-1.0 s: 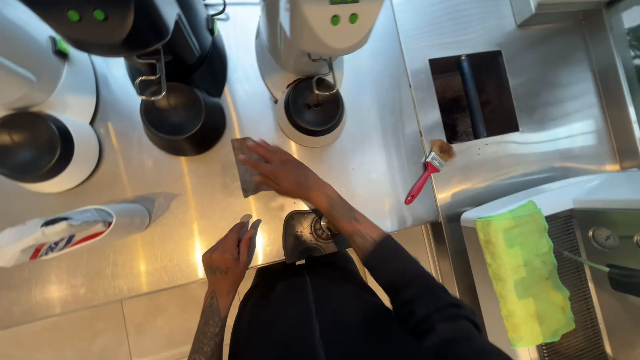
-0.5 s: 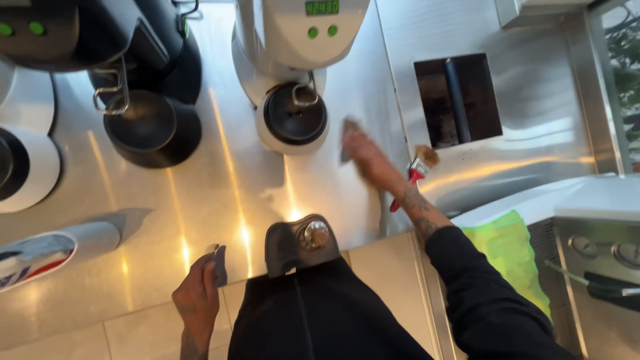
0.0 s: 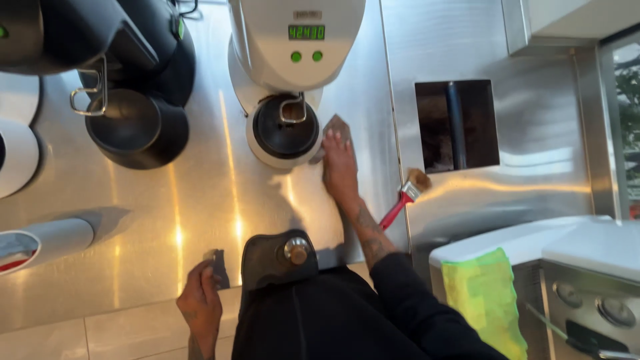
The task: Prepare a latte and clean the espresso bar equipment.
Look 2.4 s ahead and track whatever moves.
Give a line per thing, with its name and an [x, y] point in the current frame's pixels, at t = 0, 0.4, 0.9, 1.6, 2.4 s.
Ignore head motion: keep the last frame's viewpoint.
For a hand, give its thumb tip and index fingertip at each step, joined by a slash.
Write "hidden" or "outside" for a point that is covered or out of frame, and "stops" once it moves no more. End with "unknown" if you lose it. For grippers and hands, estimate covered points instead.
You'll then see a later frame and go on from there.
brown-grey wiping cloth: [335, 136] [302, 102] [310, 88] [311, 84] [383, 146]
small grey cloth piece: [217, 268] [209, 269] [205, 266] [230, 202] [199, 274]
left hand: [208, 265]/[208, 258] [203, 276]/[203, 269] [192, 274]/[193, 267] [227, 206]/[228, 200] [188, 276]/[193, 266]
right hand: [329, 152]/[323, 131] [306, 114]/[301, 99] [304, 88]/[303, 82] [305, 73]/[305, 71] [390, 137]/[400, 121]

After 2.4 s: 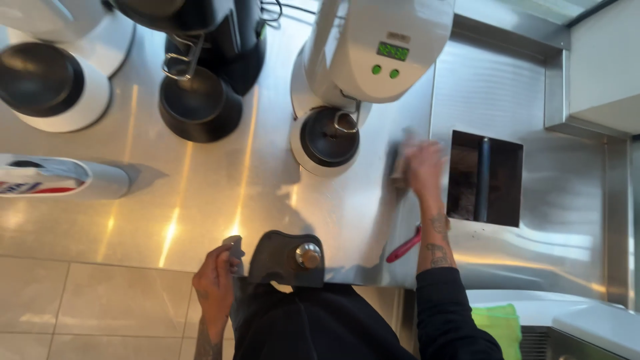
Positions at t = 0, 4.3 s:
brown-grey wiping cloth: [404, 163] outside
left hand: [223, 251]/[227, 244] outside
right hand: [412, 155]/[421, 143] outside

